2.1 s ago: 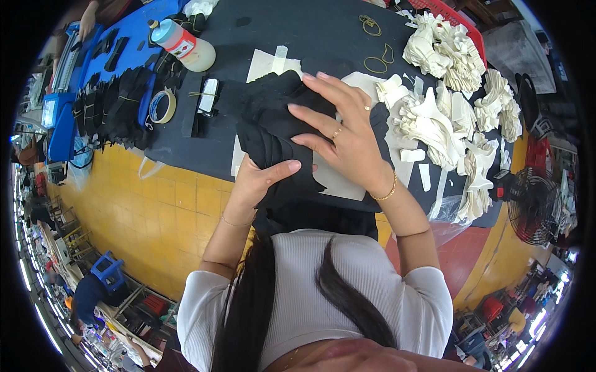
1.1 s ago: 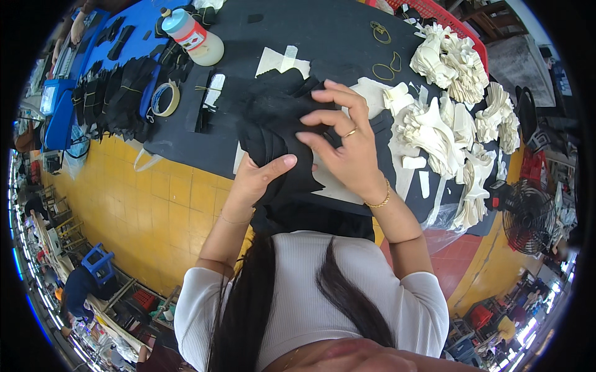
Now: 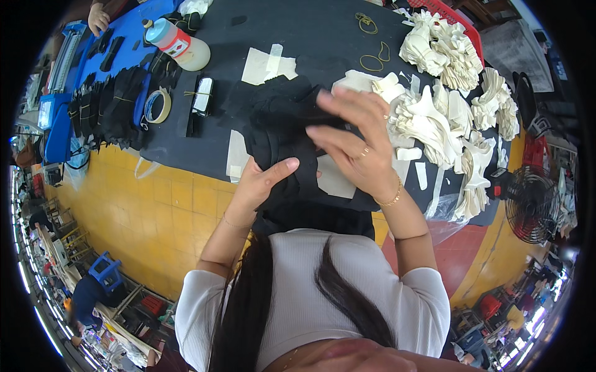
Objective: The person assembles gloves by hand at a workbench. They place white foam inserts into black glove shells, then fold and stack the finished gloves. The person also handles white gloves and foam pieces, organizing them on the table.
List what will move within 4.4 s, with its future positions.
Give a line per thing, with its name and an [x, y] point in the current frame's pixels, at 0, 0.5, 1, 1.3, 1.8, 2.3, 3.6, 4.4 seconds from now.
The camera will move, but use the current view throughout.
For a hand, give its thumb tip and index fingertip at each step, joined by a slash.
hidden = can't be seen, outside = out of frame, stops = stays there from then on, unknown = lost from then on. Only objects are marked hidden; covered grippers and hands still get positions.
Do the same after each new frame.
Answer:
thick stack of black fabric pieces: [284, 135] [245, 131] [268, 130] [264, 130] [271, 135] [239, 126] [233, 123] [233, 123]
left hand: [295, 162]/[300, 137] [260, 156]/[261, 127] [280, 159]/[282, 134] [280, 160]/[280, 129] [296, 169]/[296, 139] [258, 154]/[258, 126] [252, 145]/[248, 116] [248, 144]/[245, 117]
right hand: [313, 146]/[310, 130] [320, 78]/[316, 55] [315, 153]/[317, 145] [404, 187]/[407, 176] [300, 140]/[299, 117] [364, 123]/[362, 109] [317, 80]/[329, 63] [318, 88]/[325, 80]

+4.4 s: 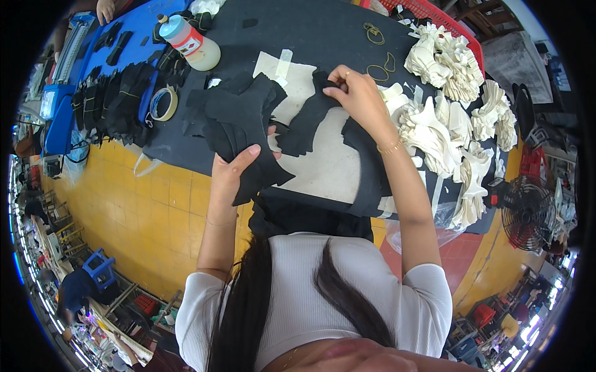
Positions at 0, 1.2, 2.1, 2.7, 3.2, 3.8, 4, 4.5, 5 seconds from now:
thick stack of black fabric pieces: [242, 125] [243, 122] [225, 127] [256, 130] [217, 129] [247, 129] [247, 130] [255, 136] [246, 125]
curved black fabric piece: hidden hidden hidden [270, 120] [313, 159] hidden hidden hidden hidden
black fabric piece with white sticker: hidden hidden hidden hidden hidden hidden [281, 155] [287, 163] [327, 253]
left hand: [257, 146]/[254, 119] [260, 145]/[256, 119] [244, 151]/[244, 123] [274, 160]/[277, 138] [232, 151]/[233, 130] [272, 162]/[271, 139] [259, 147]/[266, 129] [248, 147]/[267, 130] [244, 141]/[260, 134]
right hand: [326, 95]/[333, 87] [385, 151]/[385, 147] [340, 92]/[338, 79] [295, 135]/[289, 116] [346, 137]/[346, 119] [277, 135]/[277, 107] [294, 146]/[299, 143] [305, 150]/[282, 148] [362, 244]/[352, 241]

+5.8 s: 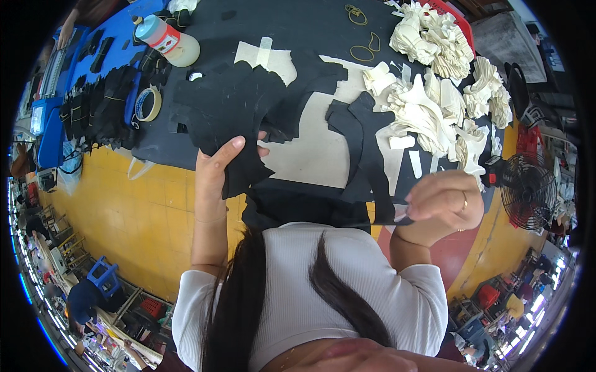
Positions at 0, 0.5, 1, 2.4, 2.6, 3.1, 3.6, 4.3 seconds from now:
thick stack of black fabric pieces: [228, 116] [248, 124] [224, 122] [238, 116] [248, 117] [199, 119] [213, 123] [227, 116]
left hand: [242, 137]/[244, 119] [270, 145]/[268, 121] [235, 135]/[240, 117] [255, 140]/[257, 119] [268, 147]/[268, 122] [215, 143]/[213, 123] [232, 143]/[234, 117] [253, 142]/[250, 117]
right hand: [418, 208]/[412, 205] [358, 110]/[357, 89] [300, 132]/[295, 115] [379, 134]/[376, 114] [320, 131]/[316, 99] [311, 90]/[316, 73] [261, 114]/[252, 82] [362, 118]/[360, 93]

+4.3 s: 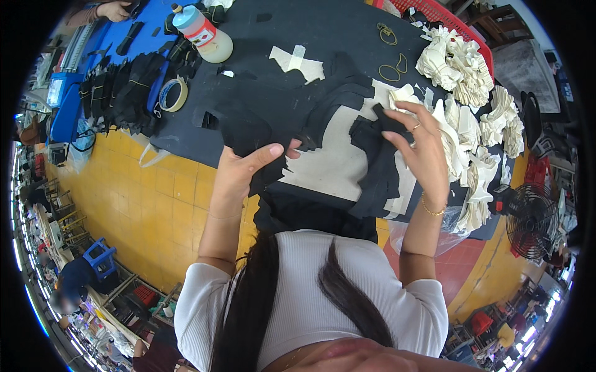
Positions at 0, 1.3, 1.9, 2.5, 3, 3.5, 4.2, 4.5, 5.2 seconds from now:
thick stack of black fabric pieces: [259, 119] [256, 117] [252, 119] [246, 119] [242, 119] [245, 121] [233, 119] [246, 115] [250, 118]
pile of curved black fabric pieces: [331, 96] [331, 96] [331, 96] [331, 96] [331, 96] [331, 96] [326, 48] [333, 54] [333, 54]
pile of curved black fabric pieces: [377, 160] [377, 160] [377, 160] [377, 160] [377, 160] [379, 167] [380, 169] [378, 161] [331, 115]
curved black fabric piece: hidden [323, 213] [385, 145] [383, 145] [385, 160] hidden hidden hidden hidden
left hand: [281, 147]/[280, 123] [258, 128]/[281, 123] [245, 125]/[262, 117] [242, 126]/[258, 117] [239, 126]/[255, 118] [240, 125]/[259, 117] [229, 128]/[247, 119] [242, 121]/[260, 115] [242, 128]/[264, 119]
right hand: [386, 137]/[387, 113] [382, 198]/[383, 196] [406, 126]/[403, 118] [391, 123]/[397, 112] [402, 170]/[402, 158] [377, 149]/[375, 127] [330, 68]/[336, 40] [375, 177]/[372, 148] [329, 145]/[326, 117]

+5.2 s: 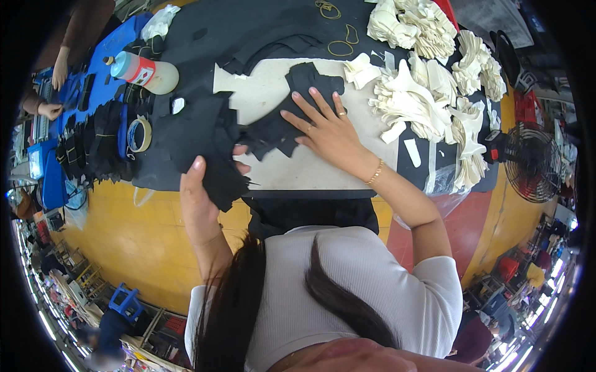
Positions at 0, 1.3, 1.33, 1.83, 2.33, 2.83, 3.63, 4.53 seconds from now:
thick stack of black fabric pieces: [205, 141] [271, 146] [273, 146] [245, 148] [209, 145] [209, 142] [238, 144] [215, 143]
pile of curved black fabric pieces: [291, 110] [280, 82] stops
left hand: [199, 154]/[221, 137] [284, 168]/[287, 149] [289, 171]/[291, 149] [260, 169]/[256, 146] [231, 164]/[224, 145] [216, 155]/[225, 141] [265, 165]/[257, 145] [225, 153]/[225, 138]
right hand: [299, 140]/[286, 112] [323, 144]/[323, 116] [312, 150]/[311, 121] [277, 161]/[275, 136] [317, 111]/[326, 100] [337, 144]/[353, 137] [265, 165]/[265, 123] [311, 155]/[322, 145]

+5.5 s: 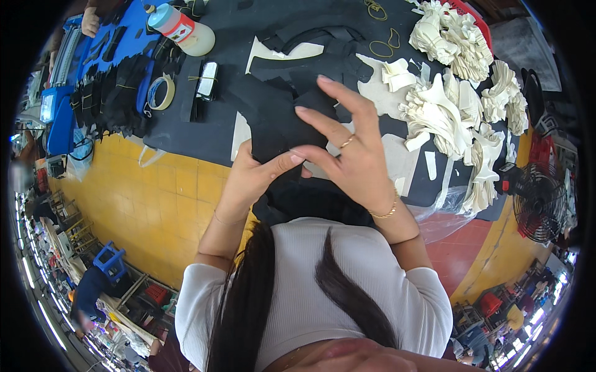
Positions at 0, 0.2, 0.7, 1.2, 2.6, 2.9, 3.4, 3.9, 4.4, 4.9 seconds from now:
thick stack of black fabric pieces: [275, 121] [262, 120] [239, 117] [259, 121] [239, 114] [264, 117] [258, 110] [291, 126] [254, 115] [272, 130]
narrow black fabric piece: hidden hidden hidden hidden hidden [290, 114] [384, 147] hidden hidden hidden
left hand: [302, 155]/[302, 136] [277, 143]/[283, 131] [236, 128]/[256, 119] [256, 127]/[271, 122] [247, 130]/[257, 119] [270, 138]/[282, 129] [263, 131]/[272, 123] [306, 155]/[308, 142] [261, 133]/[269, 120] [273, 143]/[292, 138]
right hand: [309, 145]/[307, 114] [291, 143]/[299, 125] [324, 120]/[339, 89] [313, 176]/[325, 161] [329, 114]/[343, 86] [296, 134]/[302, 118] [398, 141]/[401, 130] [294, 147]/[298, 124] [368, 131]/[389, 111] [317, 108]/[325, 90]

